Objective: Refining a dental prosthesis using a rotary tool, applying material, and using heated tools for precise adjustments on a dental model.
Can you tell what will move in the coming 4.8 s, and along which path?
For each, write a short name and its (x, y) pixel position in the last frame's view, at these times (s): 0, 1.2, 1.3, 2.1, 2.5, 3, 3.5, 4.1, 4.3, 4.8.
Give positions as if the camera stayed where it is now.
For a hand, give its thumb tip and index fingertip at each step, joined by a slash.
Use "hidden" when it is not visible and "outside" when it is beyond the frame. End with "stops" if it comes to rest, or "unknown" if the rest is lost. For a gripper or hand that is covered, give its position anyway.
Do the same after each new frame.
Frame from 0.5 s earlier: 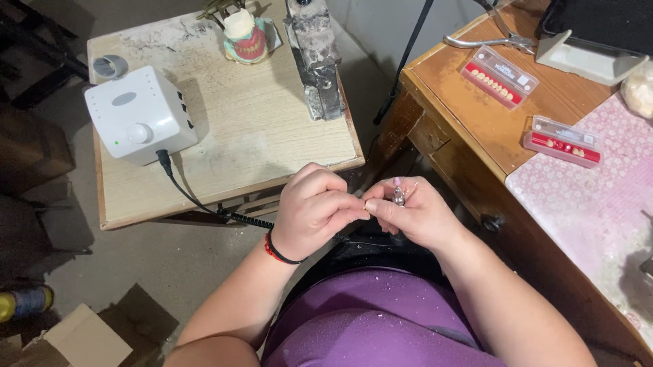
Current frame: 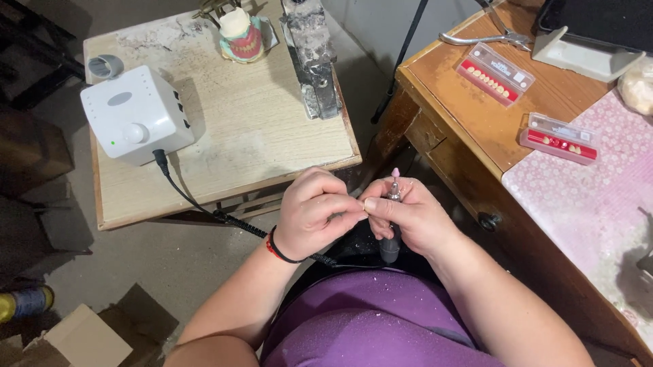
rotary handpiece with pink grinding bit: (394, 197) (389, 203) (391, 203) (378, 214) stops
left hand: (365, 207)/(359, 208) (367, 212)/(361, 211) (367, 213)/(361, 212) (369, 223)/(356, 216) stops
right hand: (364, 202)/(364, 214) (365, 205)/(370, 226) (366, 206)/(370, 225) (358, 224)/(372, 217) (358, 222)/(373, 215) (358, 220)/(373, 215) (359, 222)/(378, 215) stops

